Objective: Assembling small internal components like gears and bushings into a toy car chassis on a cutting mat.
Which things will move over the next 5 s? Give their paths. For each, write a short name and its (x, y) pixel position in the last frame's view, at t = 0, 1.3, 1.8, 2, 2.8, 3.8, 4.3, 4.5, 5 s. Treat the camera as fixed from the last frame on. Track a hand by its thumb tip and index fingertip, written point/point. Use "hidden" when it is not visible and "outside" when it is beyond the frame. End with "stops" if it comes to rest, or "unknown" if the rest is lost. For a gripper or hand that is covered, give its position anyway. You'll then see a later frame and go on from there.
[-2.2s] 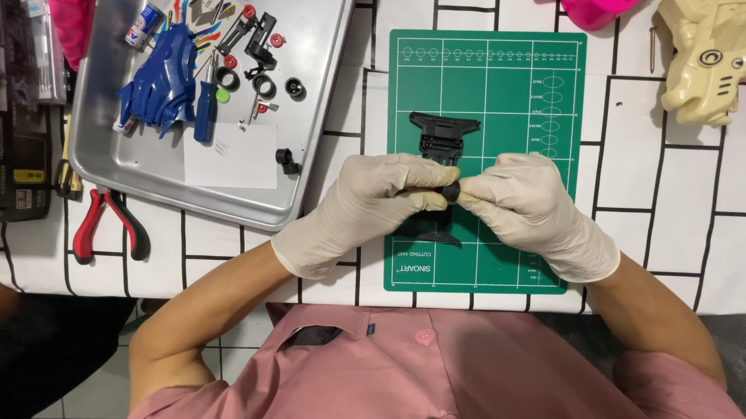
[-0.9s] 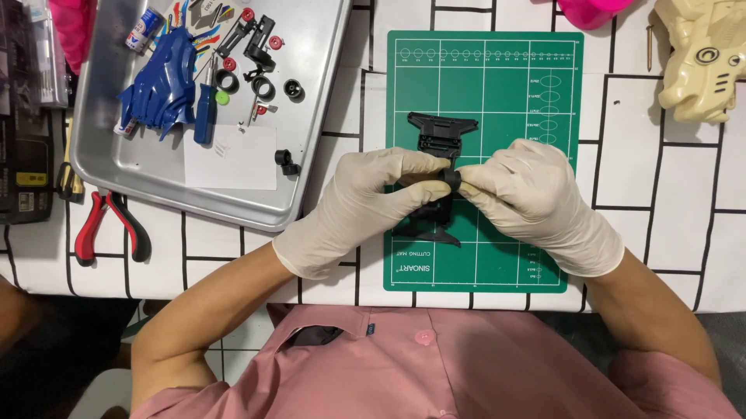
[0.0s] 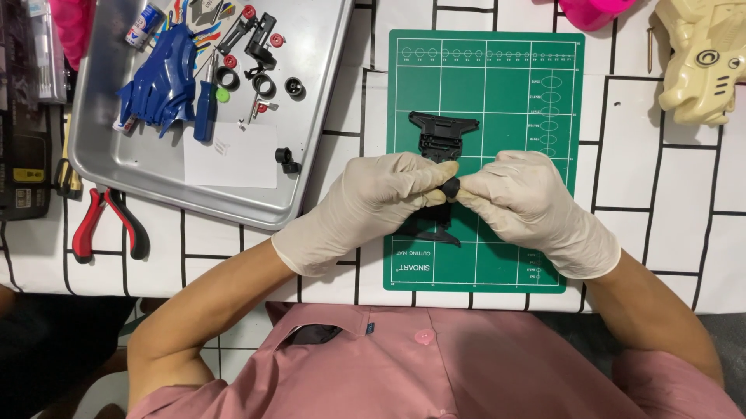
left hand: (441, 197)/(447, 174) (449, 189)/(449, 161) (443, 194)/(444, 176) (448, 196)/(449, 176) (449, 198)/(451, 175) (445, 198)/(446, 175) (444, 186)/(445, 157) (449, 184)/(455, 161) (447, 194)/(448, 166)
right hand: (463, 192)/(458, 194) (467, 178)/(462, 176) (458, 188)/(456, 188) (459, 190)/(457, 190) (458, 190)/(459, 191) (459, 190)/(460, 194) (465, 179)/(463, 179) (466, 184)/(462, 182) (457, 185)/(455, 185)

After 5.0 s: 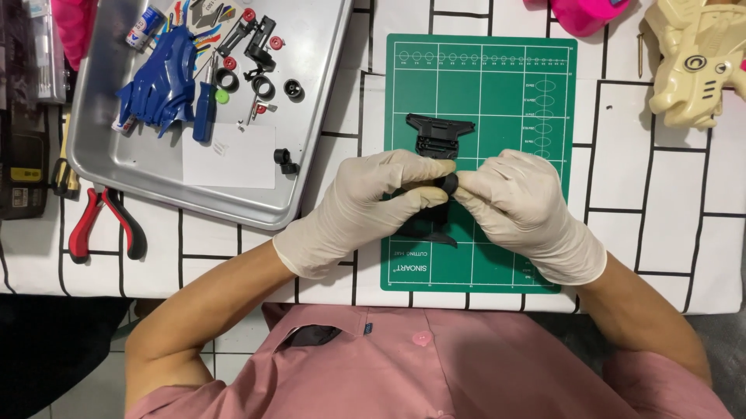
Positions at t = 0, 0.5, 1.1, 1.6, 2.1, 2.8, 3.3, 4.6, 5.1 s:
black wheel with metal axle: (449, 183) (443, 185) (441, 184) (452, 180) (445, 183) (449, 177) (446, 183) (438, 168) (509, 114)
left hand: (444, 193)/(446, 164) (441, 196)/(436, 178) (439, 195)/(437, 176) (438, 185)/(450, 150) (443, 191)/(442, 172) (443, 182)/(446, 148) (447, 191)/(445, 166) (434, 171)/(435, 147) (380, 116)/(382, 102)
right hand: (454, 184)/(453, 184) (452, 186)/(450, 188) (451, 182)/(447, 189) (463, 180)/(460, 182) (454, 184)/(456, 185) (460, 182)/(455, 181) (450, 189)/(451, 183) (470, 168)/(476, 160) (524, 99)/(526, 97)

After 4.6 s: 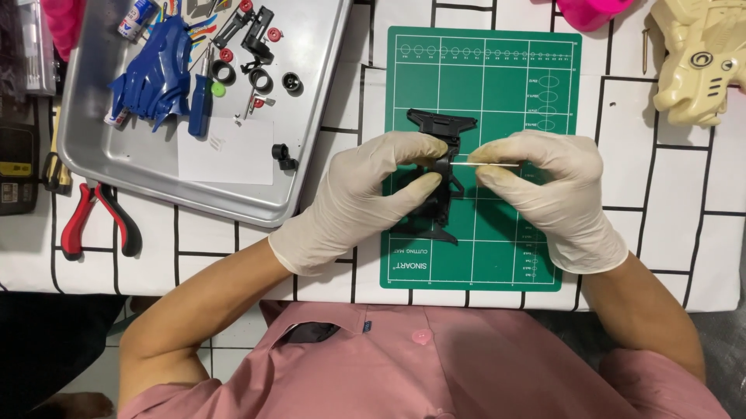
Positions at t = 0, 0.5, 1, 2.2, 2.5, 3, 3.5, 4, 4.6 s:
black wheel with metal axle: (441, 166) (513, 111) (516, 106) stops
small metal bushing: (269, 101) (269, 101) (269, 101) hidden hidden (435, 182) (441, 185) (449, 178) hidden
left hand: (437, 169)/(438, 145) (382, 113)/(386, 98) (224, 55)/(239, 35) (271, 97)/(286, 85) (362, 121)/(370, 107) (427, 182)/(435, 162) (444, 181)/(440, 166) (423, 190)/(430, 137) (407, 242)/(404, 183)
right hand: (473, 166)/(479, 158) (528, 96)/(530, 94) (529, 93)/(528, 90) (559, 81)/(562, 64) (512, 116)/(503, 130) (439, 180)/(453, 174) (445, 172)/(461, 170) (454, 170)/(462, 171) (443, 192)/(446, 199)

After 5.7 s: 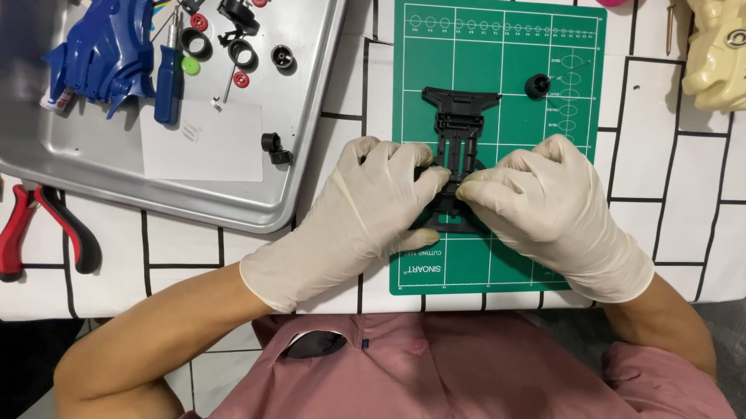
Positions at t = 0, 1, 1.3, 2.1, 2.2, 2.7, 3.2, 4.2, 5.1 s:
left hand: (432, 240)/(432, 173) (435, 234)/(459, 183) (433, 232)/(452, 183) (434, 236)/(451, 177) (432, 235)/(449, 176) (433, 237)/(450, 179) (438, 234)/(449, 194) stops
right hand: (471, 172)/(464, 182) (478, 170)/(475, 165) (468, 182)/(471, 168) (469, 190)/(459, 161) (468, 191)/(458, 161) (467, 190)/(459, 158) (494, 171)/(476, 156) (495, 177)/(470, 160) (500, 173)/(470, 160)

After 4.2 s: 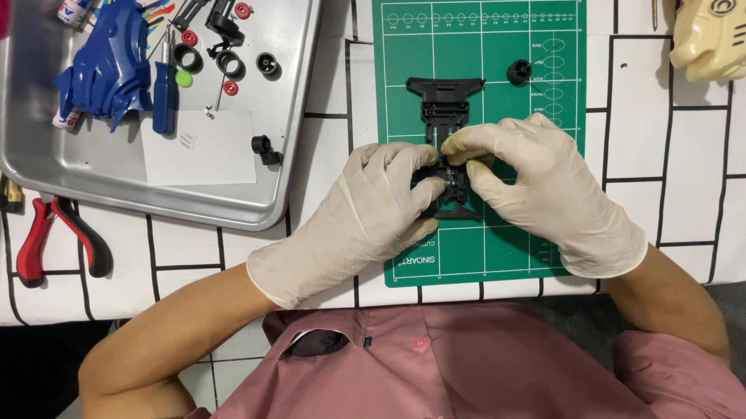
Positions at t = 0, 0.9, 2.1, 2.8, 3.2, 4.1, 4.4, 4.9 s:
small metal bushing: (210, 112) (210, 112) (210, 112) (210, 112) (210, 112) (206, 117) (262, 110) (449, 192)
left hand: (430, 221)/(434, 179) (432, 220)/(436, 178) (433, 216)/(434, 179) (355, 101)/(353, 113) unknown
right hand: (478, 163)/(451, 148) (483, 158)/(451, 148) (486, 155)/(453, 146) (473, 151)/(464, 142) (476, 140)/(470, 131) (475, 137)/(471, 129) (472, 138)/(469, 131) (448, 196)/(466, 180)

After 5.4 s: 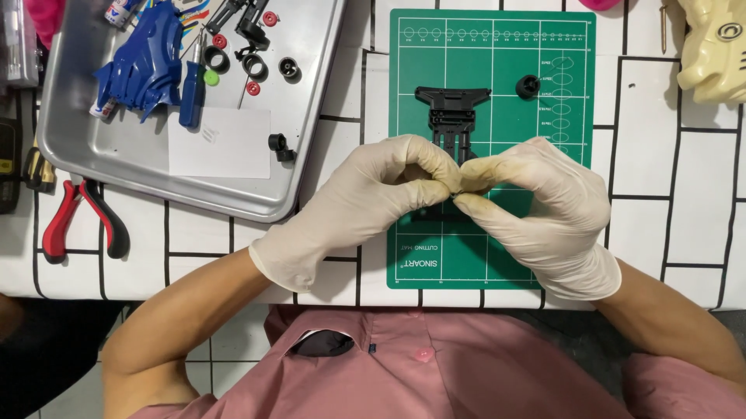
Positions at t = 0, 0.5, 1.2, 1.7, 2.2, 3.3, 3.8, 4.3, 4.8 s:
black toy car chassis: (452, 151) (452, 151) (445, 162) (441, 164) (446, 157) (447, 165) (451, 162) stops
left hand: (449, 191)/(449, 186) (447, 185)/(449, 178) (423, 241)/(441, 132) (429, 231)/(439, 125) stops
right hand: (449, 185)/(473, 168) (457, 179)/(477, 166) (452, 177)/(446, 154) (444, 162)/(448, 166) (449, 153)/(455, 179) (455, 165)/(449, 151) (450, 171)/(448, 147) (453, 177)/(448, 149) (456, 173)/(450, 154)

